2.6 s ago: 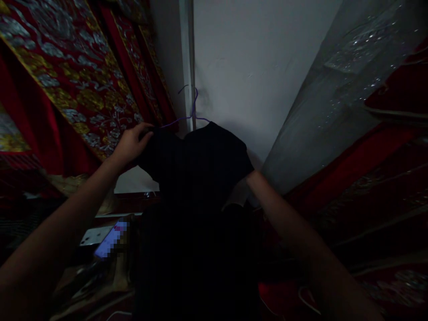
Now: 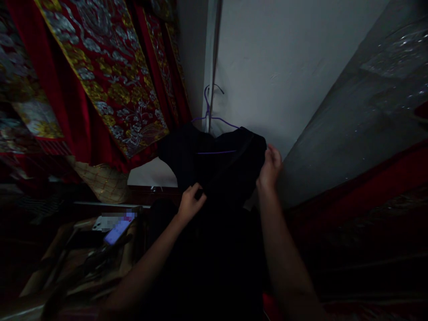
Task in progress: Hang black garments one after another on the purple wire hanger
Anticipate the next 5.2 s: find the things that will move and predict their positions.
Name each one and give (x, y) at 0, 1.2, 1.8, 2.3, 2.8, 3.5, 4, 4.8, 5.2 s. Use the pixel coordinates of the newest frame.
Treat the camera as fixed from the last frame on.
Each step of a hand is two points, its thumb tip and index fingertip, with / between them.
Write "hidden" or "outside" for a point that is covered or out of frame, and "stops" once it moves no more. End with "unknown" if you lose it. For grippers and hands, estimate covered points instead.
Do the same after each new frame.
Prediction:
black zip-up dress: (213, 196) (209, 196) (207, 190) (208, 193) (197, 194) (205, 223) (219, 209) (198, 199) (209, 193)
left hand: (203, 194)/(203, 192) (202, 205)/(205, 199) (201, 193)/(202, 187) (210, 136)/(212, 138) (149, 164)/(152, 162) (214, 180)/(216, 182) (211, 191)/(204, 199) (181, 150)/(183, 148) (183, 134)/(191, 131)
right hand: (266, 151)/(263, 148) (204, 195)/(204, 203) (210, 127)/(210, 139) (211, 139)/(212, 148) (200, 181)/(201, 189) (207, 190)/(206, 186) (220, 148)/(217, 146) (219, 156)/(218, 161) (253, 134)/(258, 123)

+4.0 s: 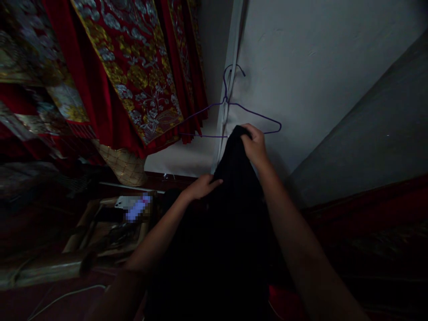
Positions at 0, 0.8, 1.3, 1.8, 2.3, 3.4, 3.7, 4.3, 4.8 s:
black zip-up dress: (233, 201) (211, 188) (223, 183) (225, 180) (223, 180) (216, 182) (219, 169) (226, 176) (220, 183)
purple wire hanger: (226, 112) (226, 112) (232, 109) (226, 107) (224, 108) (241, 117) (236, 84) (250, 97) (230, 111)
left hand: (225, 182)/(217, 189) (196, 138)/(198, 136) (199, 121)/(207, 118) (190, 108)/(188, 119) (193, 112)/(193, 118) unknown
right hand: (238, 138)/(234, 136) (236, 146)/(234, 152) (278, 123)/(285, 110) (276, 114)/(274, 122) unknown

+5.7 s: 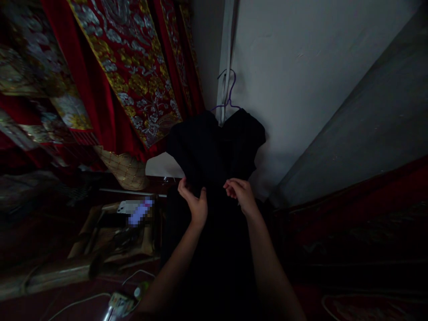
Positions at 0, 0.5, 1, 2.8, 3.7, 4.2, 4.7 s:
black zip-up dress: (217, 183) (223, 182) (227, 179) (220, 205) (224, 191) stops
left hand: (206, 187)/(191, 177) (224, 192)/(225, 194) (229, 165)/(233, 156) (216, 172)/(219, 170) (210, 167)/(202, 174) (215, 159)/(204, 167) (224, 159)/(211, 168)
right hand: (226, 181)/(224, 188) (228, 169)/(226, 175) (234, 134)/(231, 143) (220, 180)/(216, 185) (249, 131)/(238, 141) (249, 131)/(251, 146) (242, 133)/(242, 147)

